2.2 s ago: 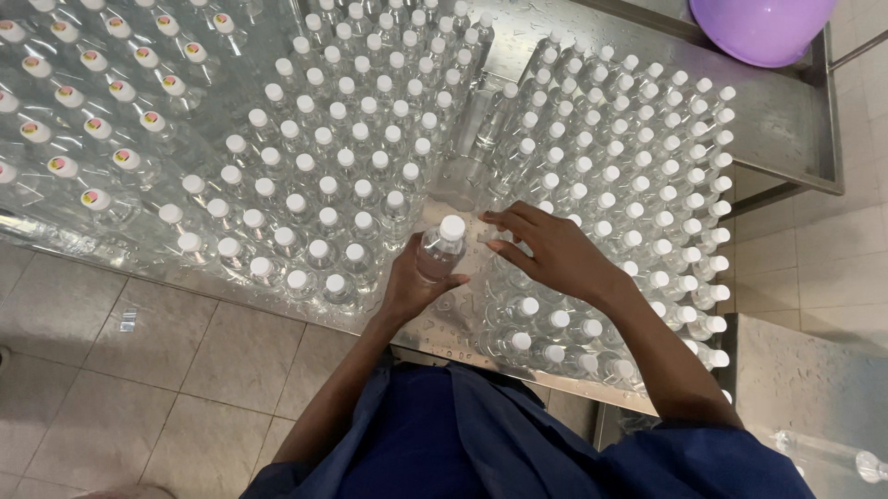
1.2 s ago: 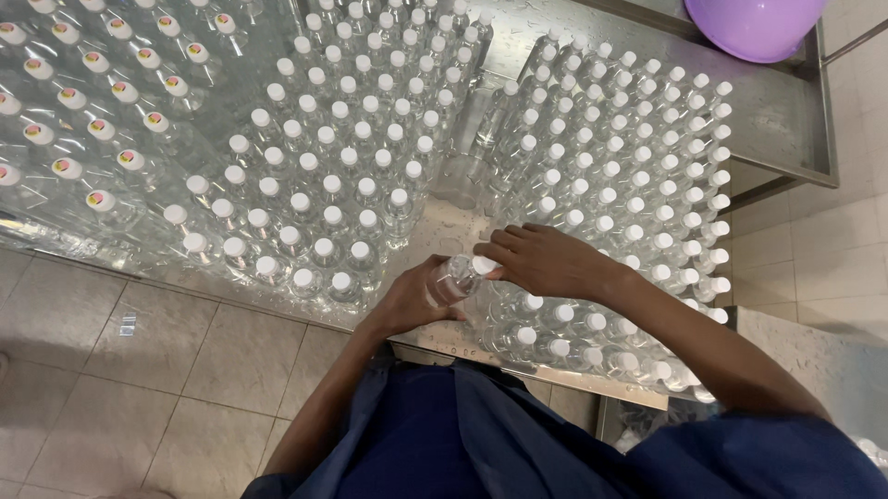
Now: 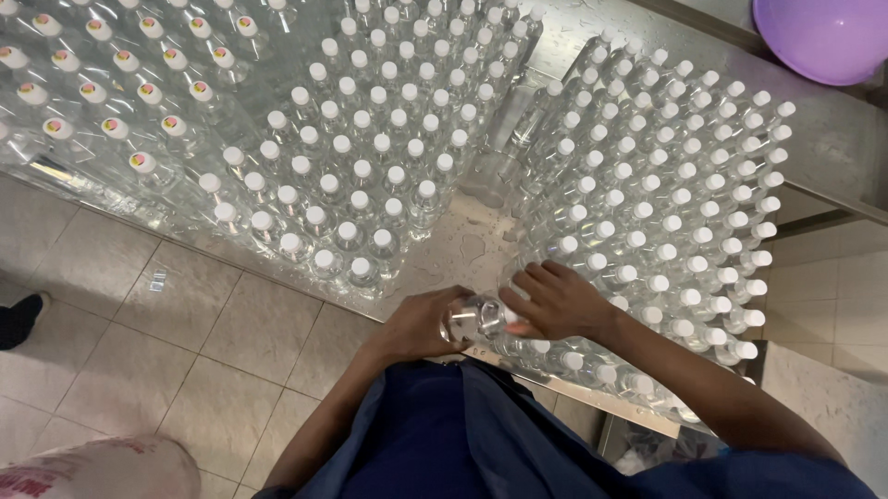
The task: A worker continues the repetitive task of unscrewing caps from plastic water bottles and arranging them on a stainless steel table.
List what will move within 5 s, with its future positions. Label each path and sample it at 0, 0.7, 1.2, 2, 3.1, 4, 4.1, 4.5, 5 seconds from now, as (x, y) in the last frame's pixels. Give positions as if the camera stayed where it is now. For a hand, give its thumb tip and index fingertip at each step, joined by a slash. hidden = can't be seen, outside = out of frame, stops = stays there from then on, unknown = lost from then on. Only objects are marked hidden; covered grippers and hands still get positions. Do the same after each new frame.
clear bottle with white cap: (475, 319) (458, 349) (452, 290) (425, 249) (425, 235) stops
clear bottle with white cap: (554, 252) (554, 252) (554, 252) (554, 252) (526, 274) (510, 302) (508, 297) (497, 294) (469, 283)
left hand: (472, 352)/(476, 300) (460, 391)/(468, 365) (456, 321)/(448, 283) (451, 260)/(421, 243) (523, 331)/(499, 259) (500, 337)/(507, 279) (496, 331)/(503, 274) (494, 339)/(496, 279) (485, 325)/(484, 271)
right hand: (505, 336)/(506, 299) (496, 356)/(516, 344) (481, 262)/(504, 289) (420, 231)/(432, 226) (527, 290)/(531, 273) (535, 295)/(553, 301) (531, 278)/(562, 314) (518, 302)/(518, 271) (538, 290)/(533, 237)

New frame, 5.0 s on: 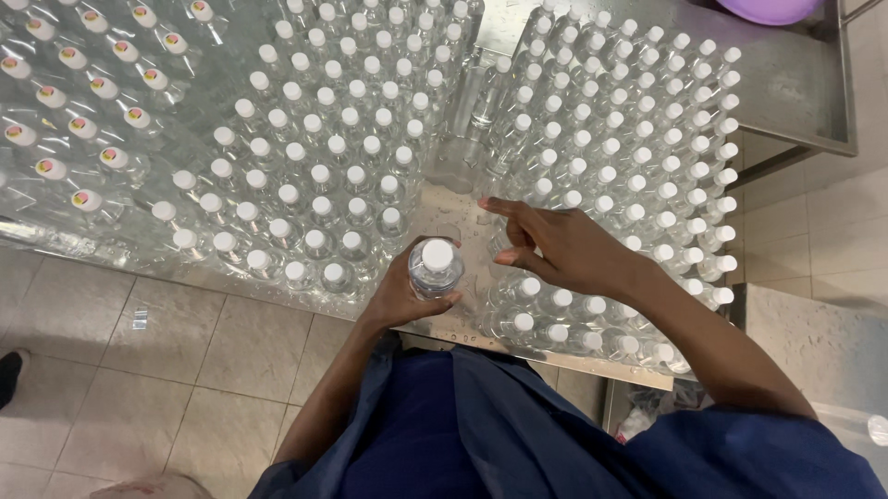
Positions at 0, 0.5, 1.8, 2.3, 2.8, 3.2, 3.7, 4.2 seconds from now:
clear bottle with white cap: (434, 270) (447, 287) (406, 349) (408, 302) (388, 264) stops
clear bottle with white cap: (526, 227) (526, 227) (526, 227) (526, 227) (526, 227) (528, 231) (482, 274) (476, 286)
left hand: (460, 310)/(450, 256) (461, 323)/(457, 273) (428, 379)/(432, 362) (432, 320)/(406, 284) (403, 285)/(407, 277) (435, 306)/(438, 290) (503, 305)/(473, 260) (491, 321)/(471, 279)
right hand: (502, 266)/(490, 214) (473, 300)/(464, 269) (429, 336)/(450, 324) (407, 279)/(429, 280) (388, 264)/(389, 242) (532, 239)/(536, 220) (502, 285)/(494, 254) (505, 307)/(510, 267)

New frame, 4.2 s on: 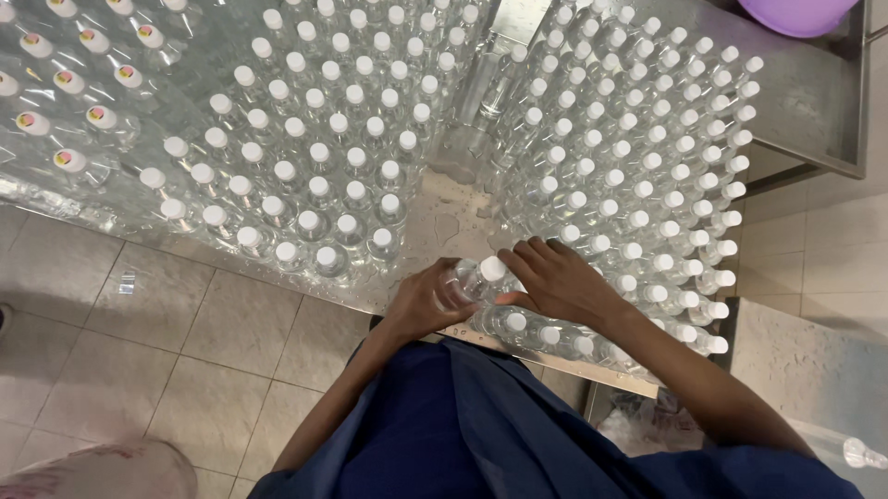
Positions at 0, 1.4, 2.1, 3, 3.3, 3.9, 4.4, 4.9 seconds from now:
clear bottle with white cap: (470, 283) (442, 331) (411, 291) (364, 277) stops
clear bottle with white cap: hidden hidden hidden (507, 289) (489, 300) (483, 292) (485, 301) (476, 296)
left hand: (482, 319)/(465, 274) (448, 371)/(466, 339) (443, 313)/(413, 270) (439, 310)/(439, 303) (497, 338)/(486, 261) (479, 324)/(477, 270) (472, 328)/(480, 278) (462, 324)/(473, 274)
right hand: (498, 307)/(507, 267) (489, 342)/(509, 312) (413, 281)/(424, 274) (523, 306)/(518, 287) (490, 308)/(501, 291) (507, 311)/(510, 275) (507, 316)/(534, 316) (505, 303)/(526, 313)

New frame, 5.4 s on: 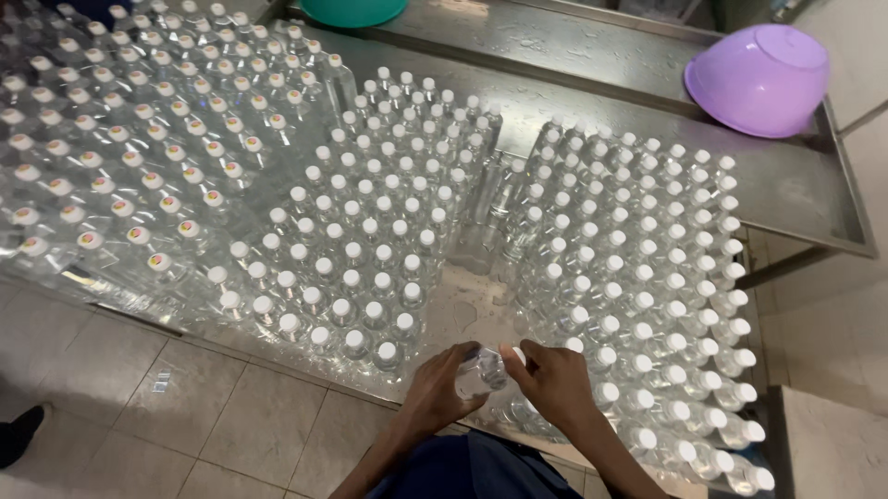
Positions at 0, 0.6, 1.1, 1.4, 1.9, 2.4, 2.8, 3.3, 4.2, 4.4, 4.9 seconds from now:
clear bottle with white cap: (484, 371) (496, 360) (472, 336) (461, 361) (437, 371) (438, 399) (455, 403) (441, 348) (446, 286) stops
clear bottle with white cap: (523, 407) (523, 407) (523, 407) (523, 407) (523, 407) (523, 407) (523, 407) (523, 407) (523, 407) (533, 409) (486, 391)
left hand: (487, 404)/(480, 353) (503, 392)/(485, 340) (447, 312)/(430, 259) (442, 298)/(446, 302) (409, 294)/(402, 286) (419, 311)/(418, 327) (429, 341)/(410, 352) (378, 304)/(392, 279) (456, 360)/(466, 351) (549, 429)/(557, 397) (499, 357)/(503, 343)
right hand: (506, 361)/(537, 382) (515, 343)/(513, 338) (477, 394)/(500, 339) (475, 416)/(493, 356) (455, 423)/(471, 357) (468, 452)/(453, 402) (500, 431)/(451, 455) (411, 377)/(424, 348) (447, 396)/(451, 396) (485, 436)/(493, 453) (468, 414)/(506, 387)

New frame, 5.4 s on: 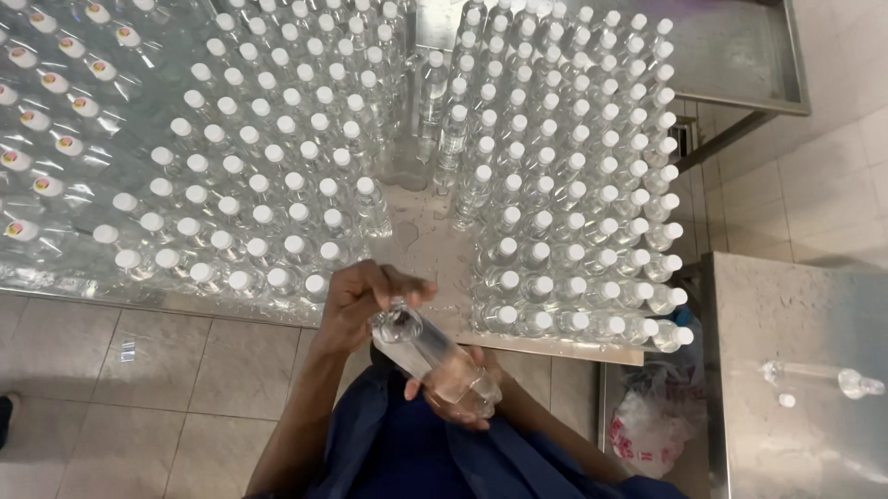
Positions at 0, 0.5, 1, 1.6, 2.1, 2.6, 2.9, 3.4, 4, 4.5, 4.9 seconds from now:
clear bottle with white cap: (433, 358) (428, 347) (443, 360) (453, 363) (438, 338) (412, 323) (397, 314) (407, 208) (373, 162) stops
clear bottle with white cap: (472, 197) (472, 197) (472, 197) (472, 197) (472, 197) (472, 197) (472, 197) (472, 197) (472, 197) (440, 213) (397, 281)
left hand: (397, 287)/(391, 304) (374, 298)/(367, 311) (393, 310)/(385, 332) (380, 307)/(372, 306) (357, 285)/(341, 312) (454, 370)/(474, 354) (400, 253)/(411, 245) (241, 311)/(254, 299) (253, 293)/(272, 283) (315, 280)/(333, 271) (396, 233)/(397, 213)
right hand: (443, 376)/(403, 345) (493, 338)/(453, 388) (503, 362)/(463, 341) (485, 396)/(517, 363) (500, 309)/(481, 311) unknown

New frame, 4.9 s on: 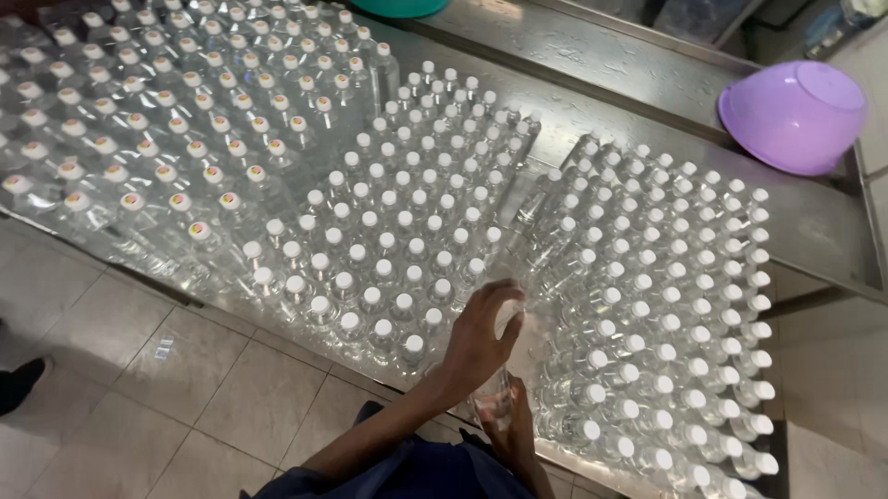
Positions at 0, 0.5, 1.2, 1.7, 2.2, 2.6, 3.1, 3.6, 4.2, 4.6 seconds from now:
clear bottle with white cap: (497, 369) (499, 378) (495, 405) (517, 414) (509, 398) (509, 387) (509, 378) (473, 310) (477, 303) (477, 303)
clear bottle with white cap: (568, 276) (568, 276) (568, 276) (568, 276) (568, 276) (568, 276) (568, 276) (568, 276) (568, 272) (511, 339)
left hand: (523, 328)/(527, 309) (513, 316)/(524, 316) (495, 317)/(483, 319) (472, 319)/(471, 345) (460, 334)/(461, 353) (556, 498)/outside (519, 373)/(544, 377) (444, 374)/(458, 347) (438, 368)/(458, 347) (460, 376)/(482, 357)
right hand: (485, 413)/(501, 382) (497, 416)/(505, 379) (517, 400)/(481, 404) (543, 430)/(551, 411) (586, 409)/(574, 386) (502, 437)/(490, 431) (439, 393)/(447, 369) (469, 335)/(487, 312) (545, 273)/(568, 288) (511, 354)/(489, 347)

